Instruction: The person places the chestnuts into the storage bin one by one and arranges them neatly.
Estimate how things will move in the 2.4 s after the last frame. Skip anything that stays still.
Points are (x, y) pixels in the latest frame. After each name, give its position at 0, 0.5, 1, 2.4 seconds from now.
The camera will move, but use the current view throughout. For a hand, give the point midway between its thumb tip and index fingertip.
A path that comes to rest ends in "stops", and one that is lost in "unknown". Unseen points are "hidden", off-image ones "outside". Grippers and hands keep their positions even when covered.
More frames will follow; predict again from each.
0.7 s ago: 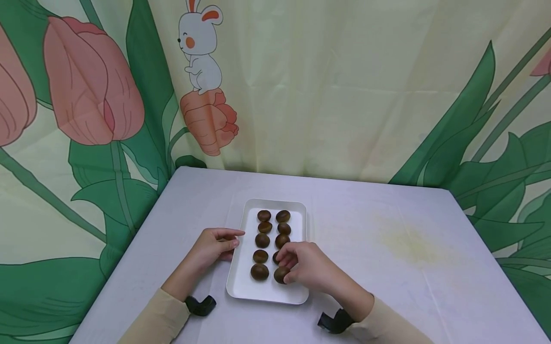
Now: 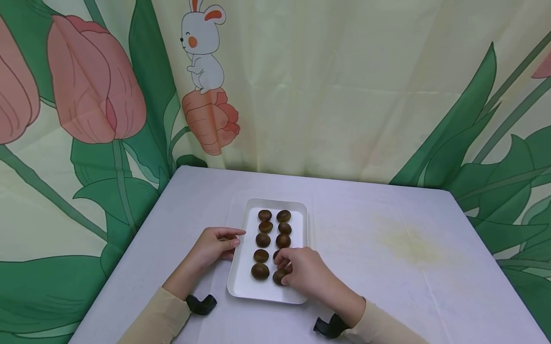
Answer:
left hand: (244, 239) (245, 239) (245, 239) (238, 226)
right hand: (283, 277) (282, 273) (283, 268) (289, 262)

